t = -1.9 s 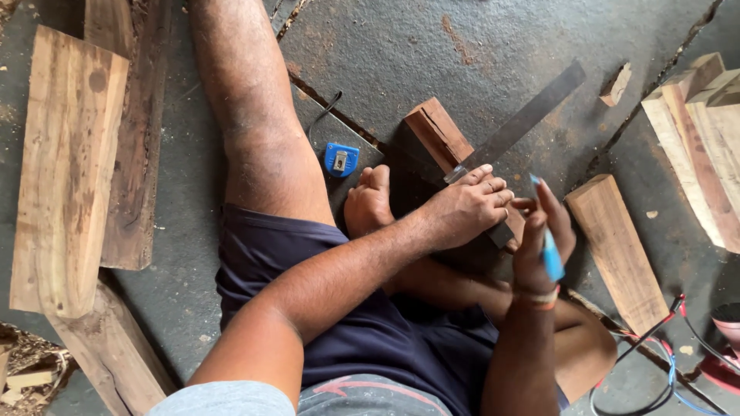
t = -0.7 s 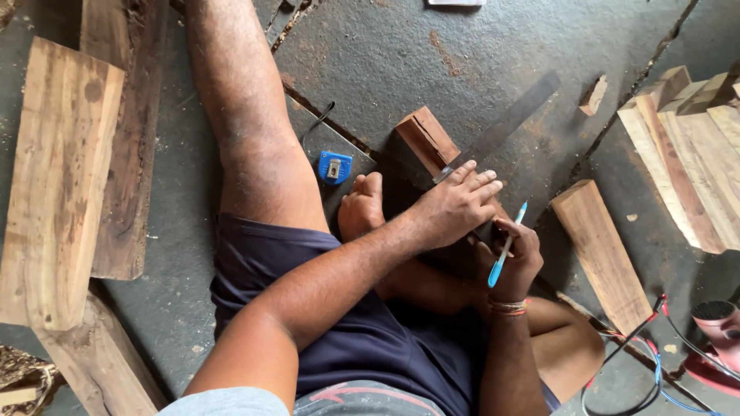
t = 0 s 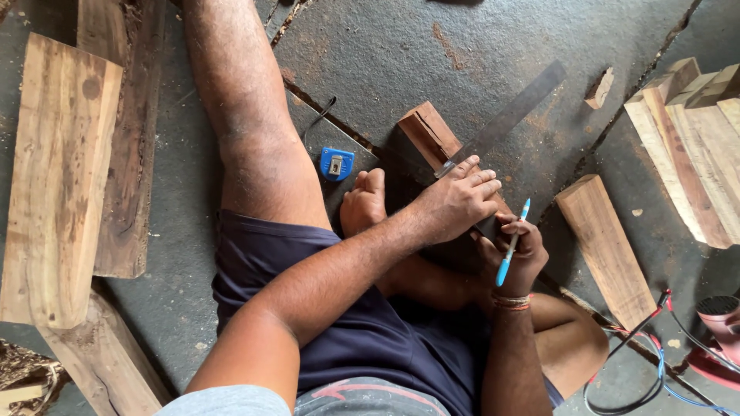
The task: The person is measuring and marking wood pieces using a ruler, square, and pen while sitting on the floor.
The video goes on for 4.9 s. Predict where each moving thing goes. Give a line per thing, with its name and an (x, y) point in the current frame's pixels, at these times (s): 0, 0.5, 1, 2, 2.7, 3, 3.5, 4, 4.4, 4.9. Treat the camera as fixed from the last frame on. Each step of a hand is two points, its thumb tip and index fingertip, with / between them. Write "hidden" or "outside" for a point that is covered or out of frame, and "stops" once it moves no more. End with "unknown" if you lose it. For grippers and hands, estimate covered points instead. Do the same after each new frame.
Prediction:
metal try square: (486, 139) (489, 137) (489, 139) (486, 142) (380, 54) (360, 33) (377, 58) stops
blue and white pen: (513, 243) (514, 242) (543, 228) (573, 173) (505, 247) (519, 251) (490, 234) (547, 257) (515, 215) (545, 235)
reddish wood block: (460, 171) (460, 171) (460, 171) (460, 171) (480, 190) (497, 214) (507, 218) (542, 198) (565, 232) (480, 204)
light brown wood plank: (607, 252) (607, 252) (607, 252) (607, 252) (607, 252) (607, 252) (607, 252) (607, 252) (607, 252) (581, 279)
left hand: (483, 214)/(491, 200) (478, 211)/(489, 198) (477, 210)/(488, 203) (480, 214)/(491, 204) (404, 112)/(418, 98) (392, 103)/(399, 90) (413, 146)/(417, 99) (504, 238)/(517, 153) (496, 252)/(573, 186) (443, 231)/(504, 165)
right hand: (476, 233)/(504, 228) (476, 230)/(505, 226) (531, 207)/(528, 189) (545, 153)/(540, 150) (483, 239)/(505, 226) (497, 250)/(515, 235) (474, 229)/(495, 214) (518, 247)/(572, 249) (513, 221)/(524, 206) (513, 236)/(548, 216)

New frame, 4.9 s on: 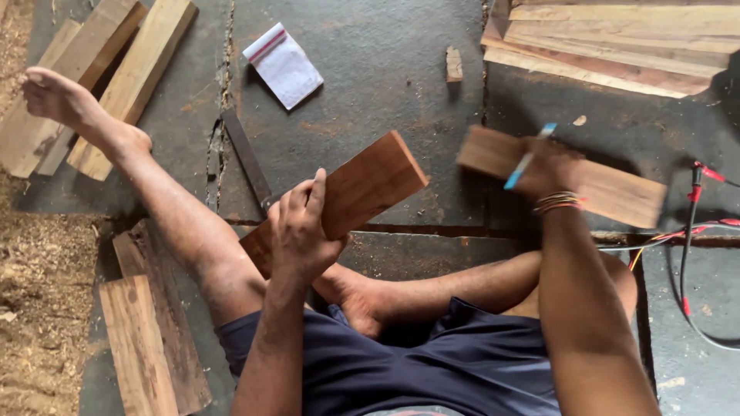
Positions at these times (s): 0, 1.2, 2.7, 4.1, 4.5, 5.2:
blue and white pen: (530, 157) (486, 172) (448, 174) (360, 161) (345, 161) (331, 172)
reddish wood block: (341, 202) (399, 179) (405, 186) (449, 138) stops
light brown wood plank: (561, 177) (396, 198) hidden (377, 183) stops
blue tape measure: (278, 244) (278, 244) (278, 244) (346, 260) (349, 256) (330, 244)
left hand: (348, 237)/(319, 171) (372, 204)/(398, 150) (373, 215)/(365, 166) (345, 242)/(344, 244) (344, 236)/(350, 247) (325, 222)/(331, 224)
right hand: (500, 182)/(514, 140) (468, 170)/(488, 151) (446, 195)/(440, 159) (351, 166)/(345, 165) (336, 161)/(329, 162) (324, 169)/(316, 170)

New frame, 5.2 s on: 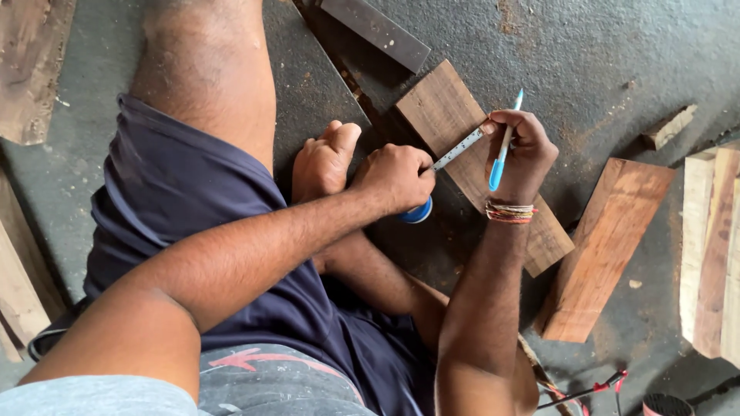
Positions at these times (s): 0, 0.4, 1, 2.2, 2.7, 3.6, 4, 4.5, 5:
metal try square: (364, 23) (364, 23) (364, 23) (364, 23) outside (563, 111) (572, 224) (566, 178) (575, 197)
blue and white pen: (505, 141) (496, 136) (478, 128) (605, 269) (576, 215) (541, 278) (507, 277) (485, 240) (537, 265)
reddish wood block: (606, 248) (606, 248) (606, 248) (615, 223) (552, 171) (558, 186) stops
blue tape measure: (415, 207) (407, 208) (397, 204) (373, 70) (382, 101) stops
left hand: (431, 172)/(428, 175) (423, 172)/(414, 181) (413, 169)/(398, 183) (387, 51)/(376, 44) (415, 53)/(428, 14) (501, 146)/(530, 119) (479, 251)/(509, 239) (476, 180)/(529, 196) (496, 195)/(547, 215)
right hand: (500, 121)/(497, 116) (478, 116)/(482, 109) (466, 113)/(468, 98) (558, 262)/(629, 259) (532, 224)/(591, 191) (547, 265)/(530, 253) (515, 250)/(506, 236) (491, 226)/(477, 222) (537, 254)/(550, 250)

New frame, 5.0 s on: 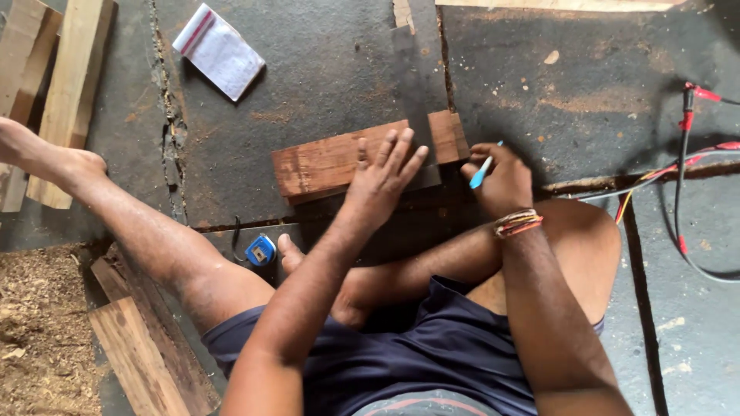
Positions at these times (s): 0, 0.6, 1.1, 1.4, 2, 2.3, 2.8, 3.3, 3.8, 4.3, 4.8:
metal try square: (417, 119) (426, 120) (420, 120) (419, 118) (421, 119) (393, 130) stops
blue and white pen: (484, 168) (473, 174) (518, 138) (473, 124) (461, 183) (489, 164) (454, 154) stops
left hand: (393, 182)/(425, 147) (405, 189)/(429, 149) (398, 185)/(425, 150) (396, 180)/(424, 147) (396, 186)/(424, 149) (374, 178)/(392, 160) (367, 188)/(393, 158) stops
right hand: (466, 166)/(476, 148) (456, 167)/(468, 154) (498, 119)/(492, 122) (464, 113)/(461, 107) (444, 174)/(450, 177) (475, 144)/(474, 137) (408, 194)/(452, 134) (409, 191)/(454, 133) (409, 193)/(453, 134) (410, 194)/(453, 137) (417, 175)/(456, 133)

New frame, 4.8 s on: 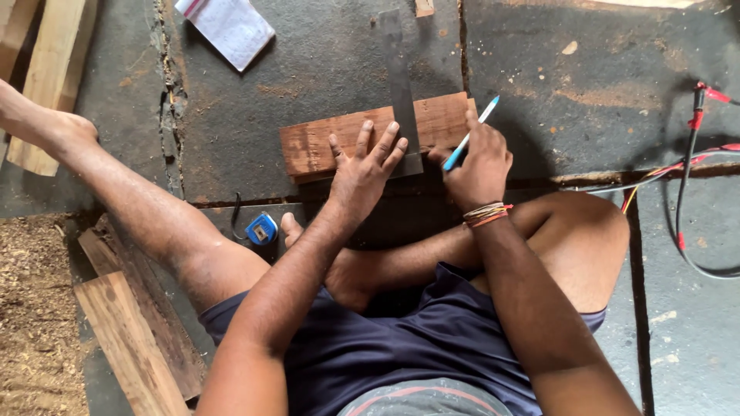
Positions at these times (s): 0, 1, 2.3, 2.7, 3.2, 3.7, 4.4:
metal try square: (401, 106) (404, 104) (399, 105) (399, 105) (402, 105) (404, 106) (361, 115)
blue and white pen: (471, 134) (433, 140) (452, 134) (455, 133) (454, 138) (448, 181) (484, 142)
left hand: (378, 170)/(404, 139) (382, 174)/(407, 140) (372, 170)/(398, 139) (375, 172)/(399, 139) (378, 172)/(401, 139) (382, 172)/(403, 139) (354, 177)/(363, 162)
right hand: (430, 156)/(473, 113) (417, 135)/(419, 123) (413, 177)/(439, 124) (414, 178)/(440, 125) (425, 150)/(441, 125) (429, 173)/(438, 178) (469, 131)/(472, 117)

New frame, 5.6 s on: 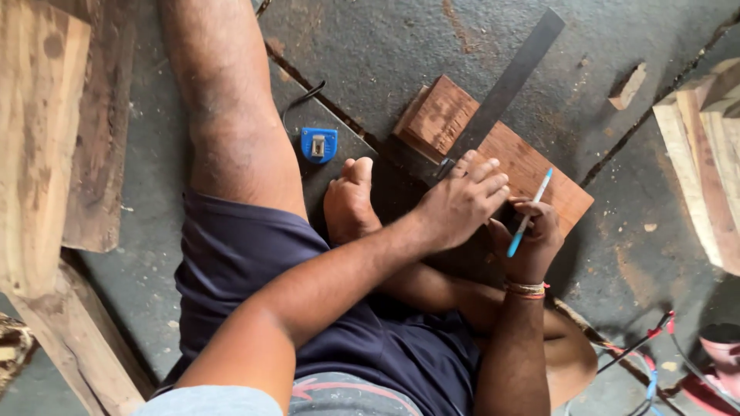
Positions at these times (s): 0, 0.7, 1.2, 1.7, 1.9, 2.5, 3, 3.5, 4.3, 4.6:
metal try square: (486, 116) (516, 103) (513, 114) (504, 111) (511, 114) (507, 110) (510, 106) (511, 108) (559, 239) (555, 287)
blue and white pen: (530, 213) (527, 148) (563, 76) (540, 200) (547, 208) (548, 198) (550, 196) (524, 166) (648, 261) (643, 277)
left hand: (485, 206)/(502, 187) (506, 203)/(507, 195) (519, 198)/(522, 192) (487, 200)/(514, 185) (501, 205)/(527, 190) (503, 205)/(516, 196) (505, 203)/(518, 191) (510, 203)/(510, 202) (556, 267)/(590, 236) (553, 220)/(559, 224)
right hand: (488, 216)/(521, 207) (509, 138)/(497, 140) (554, 66)/(541, 51) (497, 223)/(527, 184) (506, 221)/(535, 197) (509, 219)/(530, 196) (510, 216)/(535, 197) (523, 155)/(507, 149) (623, 259)/(663, 230) (572, 293)/(586, 286)

